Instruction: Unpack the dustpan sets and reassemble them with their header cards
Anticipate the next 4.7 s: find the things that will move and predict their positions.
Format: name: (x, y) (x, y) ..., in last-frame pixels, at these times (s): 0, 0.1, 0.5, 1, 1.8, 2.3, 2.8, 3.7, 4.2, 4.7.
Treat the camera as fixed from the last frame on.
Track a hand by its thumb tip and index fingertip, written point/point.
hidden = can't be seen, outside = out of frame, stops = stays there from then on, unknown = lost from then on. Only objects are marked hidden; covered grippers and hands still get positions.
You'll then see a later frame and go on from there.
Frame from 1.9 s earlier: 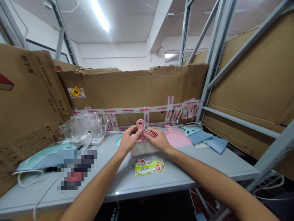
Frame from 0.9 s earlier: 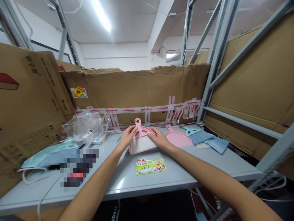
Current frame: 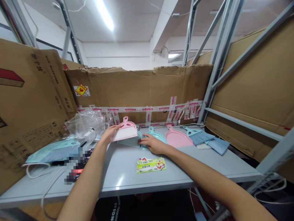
pink dustpan and brush set: (125, 131) (125, 131) (120, 135) (117, 138) (114, 138) (117, 137) stops
teal dustpan: (132, 142) (132, 142) (132, 142) (132, 142) (132, 142) (132, 142) (132, 142) (141, 138) stops
left hand: (124, 125)/(122, 127) (123, 126)/(121, 127) (119, 129)/(116, 131) (114, 132)/(111, 134) (109, 132)/(108, 131) (129, 131)/(128, 131) (133, 135)/(133, 134) (139, 140)/(140, 140) stops
right hand: (148, 144)/(138, 144) (148, 145)/(138, 146) (148, 145)/(142, 148) (149, 144)/(145, 146) (150, 143)/(146, 146) (155, 132)/(151, 130) (190, 126)/(194, 126) (193, 124)/(198, 124) (192, 132)/(198, 131) (193, 133)/(193, 130)

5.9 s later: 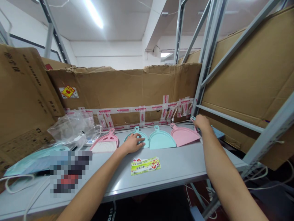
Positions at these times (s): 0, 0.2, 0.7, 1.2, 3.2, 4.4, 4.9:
teal dustpan: (137, 139) (137, 140) (139, 139) (139, 140) (131, 128) hidden hidden
teal brush with blue bristles: (198, 126) (201, 124) (204, 120) hidden (165, 123) (128, 138) (125, 141)
pink brush with white bristles: (201, 138) (199, 131) (197, 122) hidden hidden (182, 139) (182, 139)
left hand: (144, 143)/(145, 140) (144, 143)/(145, 140) (146, 143)/(147, 140) (122, 136)/(120, 137) (122, 125)/(122, 127) unknown
right hand: (194, 122)/(195, 121) (197, 119)/(198, 118) (200, 110)/(201, 109) unknown

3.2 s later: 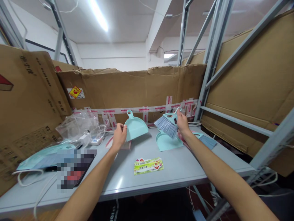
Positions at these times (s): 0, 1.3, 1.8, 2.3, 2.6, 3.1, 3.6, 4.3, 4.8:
teal dustpan: (135, 128) hidden hidden (141, 145) (145, 143) (146, 143) (144, 143) (141, 142) (141, 142)
teal brush with blue bristles: (168, 123) (134, 137) (132, 140) (135, 135) (150, 125) (143, 128) (139, 134) (155, 130) (153, 135)
right hand: (178, 109)/(172, 115) (140, 134)/(140, 122) (138, 138)/(138, 127) (145, 132)/(147, 121) (162, 116)/(165, 112) (152, 127)/(155, 122) (149, 129)/(152, 124) (161, 116)/(163, 116) (155, 120)/(157, 120)

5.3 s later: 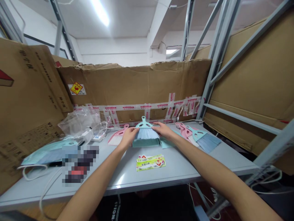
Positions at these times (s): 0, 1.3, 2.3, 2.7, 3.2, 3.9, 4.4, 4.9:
teal dustpan: (146, 141) (146, 140) (146, 133) (146, 134) (146, 134) (146, 139) (143, 139) (139, 136)
teal brush with blue bristles: (145, 130) (146, 138) (146, 135) (146, 135) (146, 136) (146, 137) (143, 138) (139, 136)
left hand: (141, 128)/(140, 133) (140, 132)/(139, 129) (144, 128)/(145, 125) (145, 128)/(145, 127) (144, 128)/(144, 128) (137, 133)/(140, 133) (136, 130)/(136, 134) (133, 130)/(132, 133)
right hand: (150, 126)/(151, 124) (149, 130)/(149, 129) (146, 130)/(145, 125) (145, 131)/(145, 126) (145, 131)/(144, 126) (150, 129)/(150, 123) (144, 150)/(142, 138) (140, 145)/(139, 137)

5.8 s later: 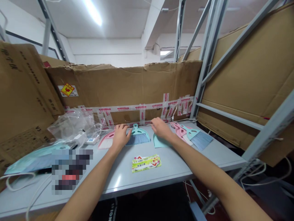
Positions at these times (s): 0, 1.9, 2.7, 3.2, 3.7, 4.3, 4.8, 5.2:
teal dustpan: (162, 141) (144, 134) (144, 134) (143, 133) (149, 134) (144, 130) (143, 132) (140, 135)
teal brush with blue bristles: (199, 139) hidden (196, 132) (173, 115) (150, 137) (145, 133) (144, 134) (141, 137)
left hand: (131, 130)/(131, 129) (136, 130)/(138, 131) (137, 130)/(139, 132) (136, 129)/(137, 129) (141, 130)/(143, 126) (139, 129)/(138, 125) (141, 130)/(139, 127) (140, 129)/(141, 131)

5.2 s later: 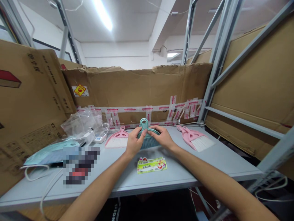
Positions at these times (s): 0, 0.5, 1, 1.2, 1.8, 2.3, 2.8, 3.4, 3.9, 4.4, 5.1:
teal dustpan: (147, 136) (147, 136) (147, 136) (147, 136) (154, 131) (169, 132) (168, 136) stops
teal brush with blue bristles: (147, 138) (148, 137) (148, 137) (148, 138) (154, 132) (169, 132) (168, 136) stops
left hand: (146, 130)/(147, 132) (147, 130)/(147, 132) (147, 130)/(147, 133) (146, 130)/(147, 133) (144, 130)/(145, 125) (143, 133)/(145, 130) stops
right hand: (148, 132)/(148, 131) (148, 132)/(148, 130) (148, 132)/(148, 130) (148, 132)/(148, 130) (156, 124)/(156, 124) (167, 125)/(168, 126) (168, 130)/(168, 129) (168, 131)/(167, 129) (167, 131)/(166, 129) (183, 122)/(185, 122) (185, 122)/(185, 122)

